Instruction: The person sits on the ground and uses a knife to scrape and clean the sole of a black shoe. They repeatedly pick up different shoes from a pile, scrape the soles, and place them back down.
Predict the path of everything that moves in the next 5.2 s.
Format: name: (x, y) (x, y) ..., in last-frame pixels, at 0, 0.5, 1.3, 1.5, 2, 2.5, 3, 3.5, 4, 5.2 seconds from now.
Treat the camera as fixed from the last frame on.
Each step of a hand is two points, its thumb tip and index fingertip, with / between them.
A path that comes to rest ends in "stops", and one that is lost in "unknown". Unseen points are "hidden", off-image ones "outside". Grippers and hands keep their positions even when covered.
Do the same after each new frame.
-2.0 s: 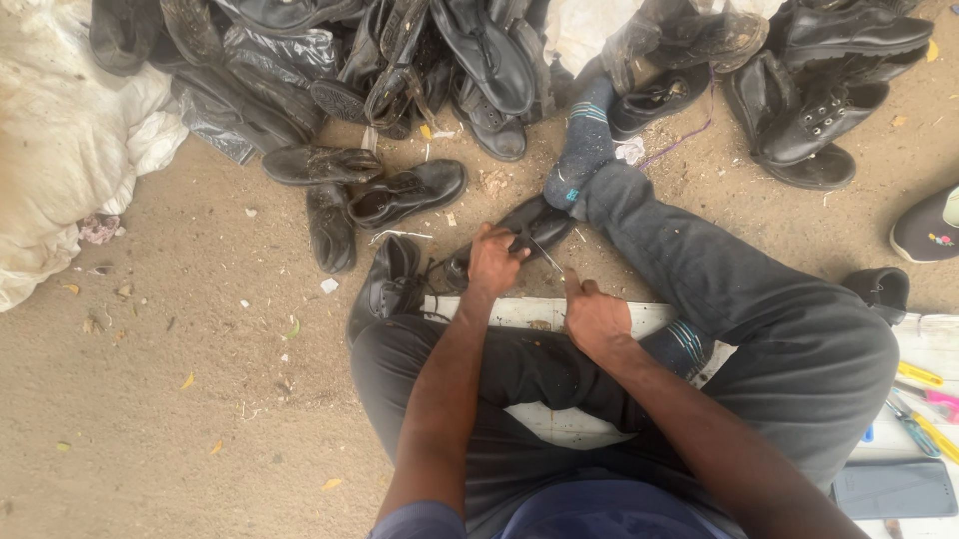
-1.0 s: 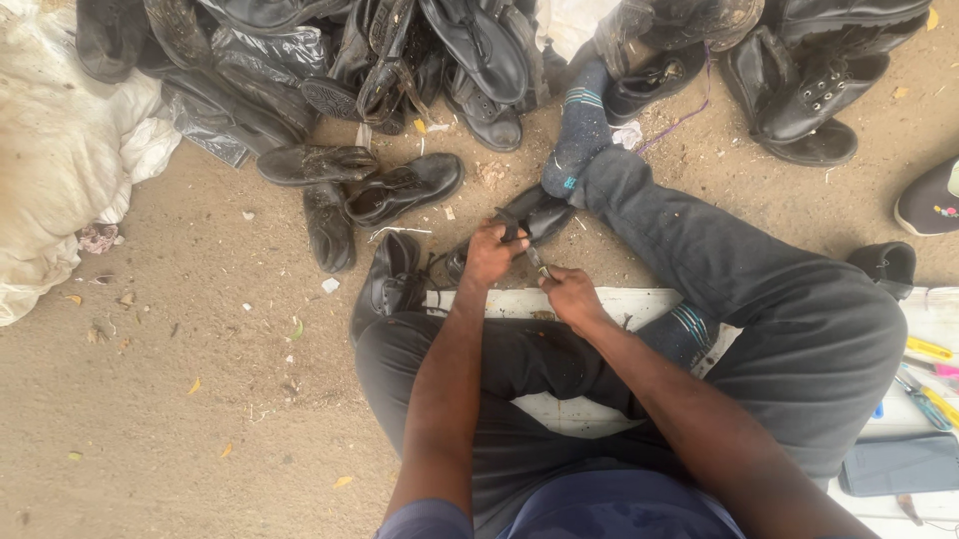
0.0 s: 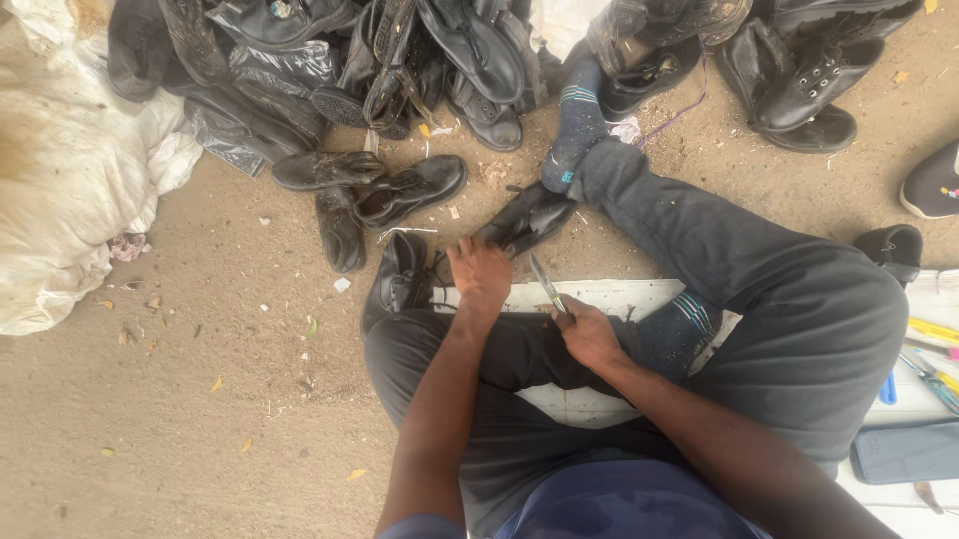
knife with yellow and black handle: (554, 296) (568, 285) (554, 271) (543, 299) (557, 311) (586, 310) (578, 327) (568, 327) (587, 332) (630, 277)
black shoe with white insole logo: (517, 229) (524, 216) (536, 213) (533, 218) (545, 230) (573, 237) (575, 237) (570, 232) (574, 234) (537, 203)
left hand: (502, 259)/(489, 250) (516, 249)/(510, 244) (532, 239)/(524, 239) (530, 239)/(522, 244) (545, 241)/(547, 244) (570, 250)/(571, 248) (552, 248)/(555, 246) (558, 248)/(561, 245) (557, 290)/(559, 288) (600, 240)/(586, 241)
right hand: (556, 313)/(557, 302) (565, 301)/(567, 294) (550, 286)/(551, 269) (545, 307)/(548, 303) (555, 327)/(559, 323) (585, 327)/(590, 312) (569, 339)/(578, 309) (566, 341)/(561, 322) (589, 349)/(584, 349) (634, 290)/(636, 268)

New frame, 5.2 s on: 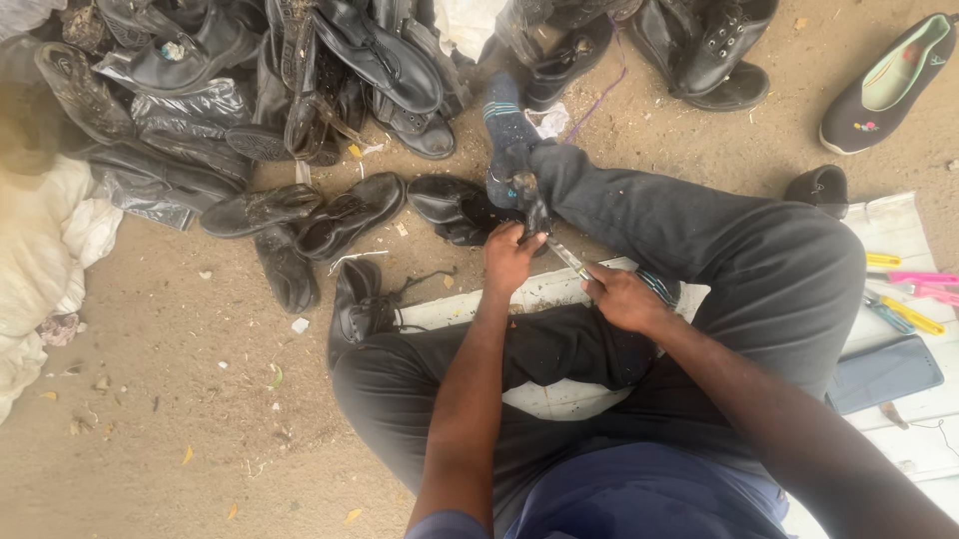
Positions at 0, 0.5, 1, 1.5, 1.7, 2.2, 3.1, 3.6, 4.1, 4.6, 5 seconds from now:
knife with yellow and black handle: (580, 269) (570, 255) (564, 272) (545, 274) (539, 283) (520, 275) (536, 271) (524, 274) (502, 278) (503, 293) (502, 292)
black shoe with white insole logo: (477, 213) (474, 210) (473, 210) (477, 212) (477, 212) (483, 217) (475, 248) (468, 249) (469, 246) (472, 246) (481, 254)
left hand: (545, 238)/(532, 242) (543, 236)/(534, 237) (542, 235)/(538, 232) (525, 225)/(526, 225) (516, 218)/(517, 218) (485, 201)/(487, 202) (505, 236)/(497, 230) (499, 237)/(491, 231) (471, 229)/(469, 224) (467, 258)/(470, 235) (483, 263)/(466, 253)
right hand: (585, 282)/(585, 260) (570, 268)/(569, 249) (565, 280)/(567, 263) (542, 285)/(544, 266) (537, 294)/(540, 273) (518, 284)/(520, 269) (534, 287)/(533, 271) (521, 283)/(521, 270) (503, 298)/(497, 278) (512, 308)/(510, 287) (500, 298)/(497, 276)

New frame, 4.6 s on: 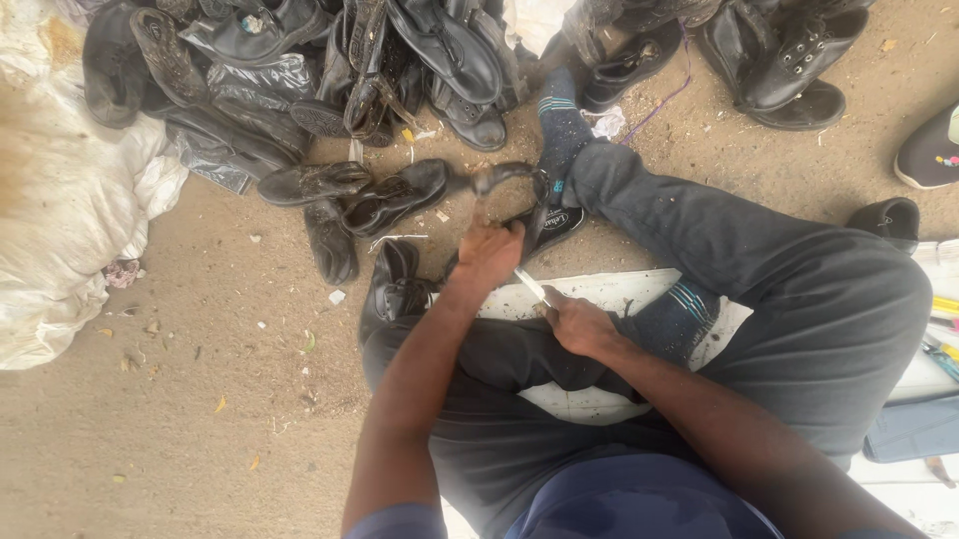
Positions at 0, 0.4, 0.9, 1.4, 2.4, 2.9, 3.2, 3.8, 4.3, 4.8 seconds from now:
knife with yellow and black handle: (539, 293) (538, 292) (517, 312) (504, 343) (514, 251) (501, 256) (475, 286) (461, 298) (518, 291) (572, 285)
black shoe with white insole logo: (515, 243) (523, 252) (518, 257) (523, 261) (510, 258) (511, 255) (498, 253) (513, 264) stops
black leather shoe upper: hidden hidden hidden hidden (456, 209) (453, 218) (429, 236) (347, 244) (785, 91) (425, 212)
left hand: (508, 255)/(514, 232) (524, 261)/(508, 250) (517, 252)/(513, 252) (517, 238)/(520, 232) (475, 250)/(457, 234) (463, 248)/(448, 238) (433, 247)/(417, 235) (364, 260)/(337, 260) (669, 126)/(670, 97) (434, 248)/(438, 220)
right hand: (547, 310)/(548, 289) (536, 299)/(536, 277) (513, 328)/(509, 325) (490, 356)/(493, 357) (512, 267)/(520, 254) (499, 278)/(498, 273) (476, 296)/(470, 291) (470, 316)/(466, 297) (596, 284)/(596, 275) (579, 299)/(576, 309)

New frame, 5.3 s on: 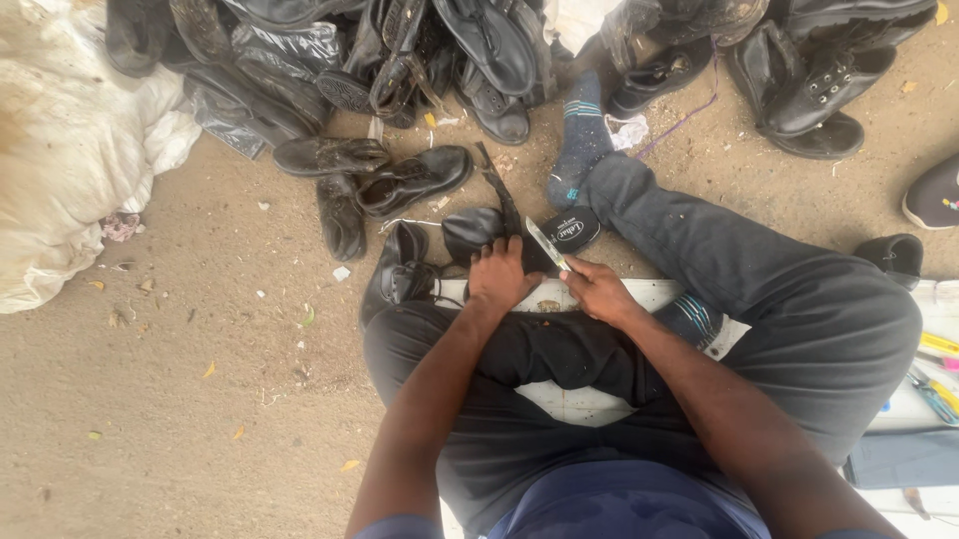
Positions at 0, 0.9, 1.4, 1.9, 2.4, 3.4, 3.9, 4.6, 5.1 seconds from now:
knife with yellow and black handle: (557, 260) (538, 217) (562, 185) (593, 220) (620, 251) (598, 265) (560, 256) (517, 236) (518, 237)
black shoe with white insole logo: (539, 249) (539, 249) (539, 249) (544, 249) outside hidden hidden hidden hidden
black leather shoe upper: (482, 229) (505, 234) (529, 203) hidden hidden hidden hidden hidden hidden
black lace-up shoe: (414, 180) (414, 180) (414, 180) (414, 180) (414, 180) (518, 227) (503, 207) (491, 205) (496, 202)
left hand: (544, 280)/(514, 239) (474, 222)/(485, 222) (456, 223)/(481, 223) (556, 281)/(534, 221) (136, 158)/(50, 151) (527, 257)/(523, 250) (501, 241)/(502, 239) (502, 243)/(502, 241) (506, 236)/(501, 236)
right hand: (566, 280)/(560, 259) (530, 238)/(542, 211) (564, 198)/(576, 183) (754, 179)/(768, 176) (619, 280)/(629, 273) (603, 282)/(606, 272) (574, 278)/(572, 255) (534, 258)/(534, 239) (535, 260)/(532, 235)

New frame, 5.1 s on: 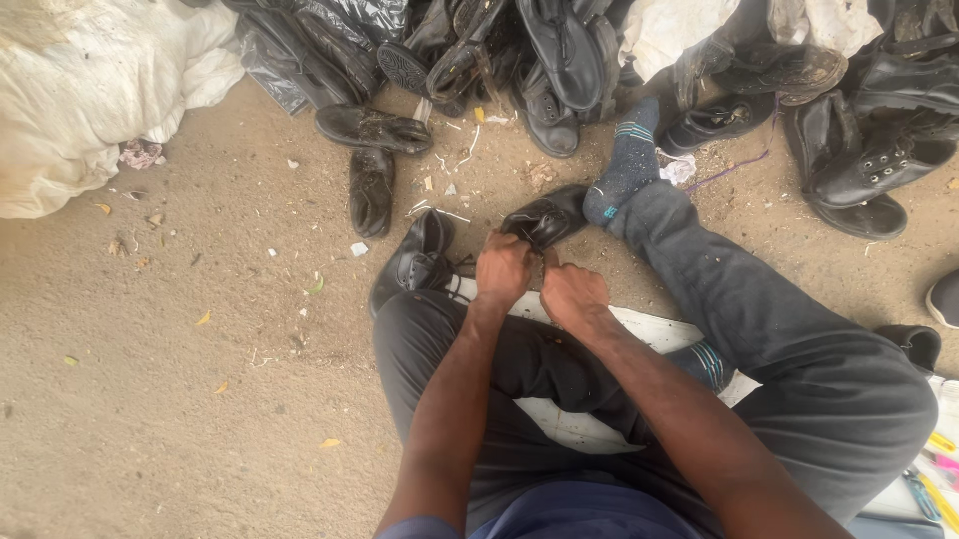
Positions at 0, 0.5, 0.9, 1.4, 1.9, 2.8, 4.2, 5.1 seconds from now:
knife with yellow and black handle: (545, 258) (556, 271) (548, 273) (544, 322) (577, 343) (605, 331) (639, 351) (582, 346)
black lace-up shoe: (541, 223) (548, 223) (549, 228) (557, 236) (580, 249) (617, 264) (614, 261) (606, 269)
left hand: (532, 254)/(527, 252) (530, 250)/(526, 244) (530, 251)/(527, 244) (537, 257)/(536, 252) (569, 281)/(568, 274) (580, 289)/(584, 282) (614, 306)/(612, 292) (614, 264)/(612, 260)
right hand: (558, 285)/(559, 258) (561, 295)/(565, 276) (547, 283)/(543, 288) (542, 324)/(541, 324) (575, 348)/(573, 344) (602, 346)/(604, 342) (643, 360)/(633, 360) (575, 353)/(568, 360)

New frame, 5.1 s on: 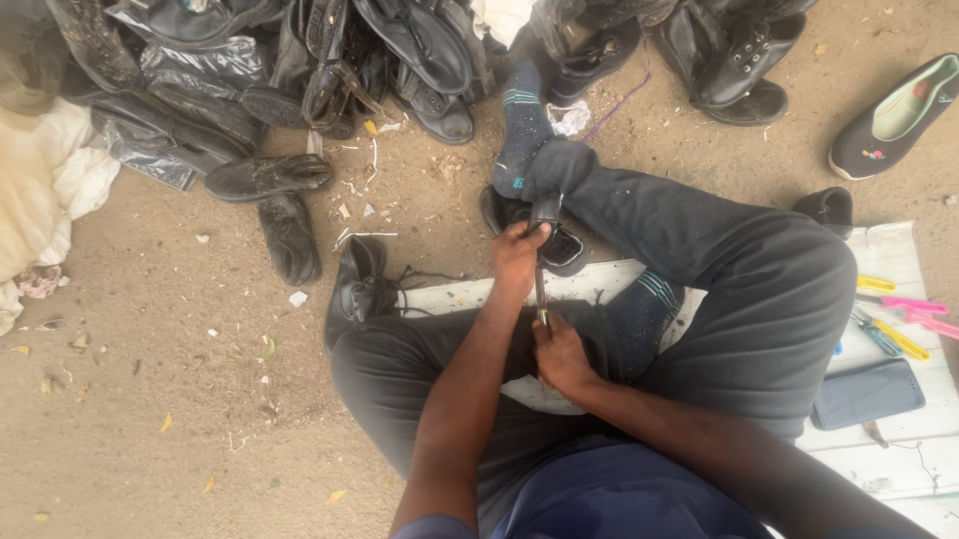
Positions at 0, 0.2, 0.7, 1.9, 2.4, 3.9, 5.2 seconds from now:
knife with yellow and black handle: (542, 310) (549, 300) (572, 302) (528, 254) (516, 294) (524, 331) (505, 224)
black lace-up shoe: (533, 232) (537, 227) (520, 233) (493, 245) (496, 242) (517, 243) (516, 260)
left hand: (546, 225)/(544, 221) (554, 230)/(552, 224) (542, 258)/(542, 252) (520, 221)/(517, 214) (502, 208)/(502, 204) (499, 221)/(489, 226) (492, 224)/(474, 223)
right hand: (538, 318)/(534, 327) (543, 314)/(537, 320) (572, 315)/(568, 326) (532, 264)/(533, 265) (521, 295)/(523, 302) (522, 338)/(521, 337) (521, 242)/(517, 219)

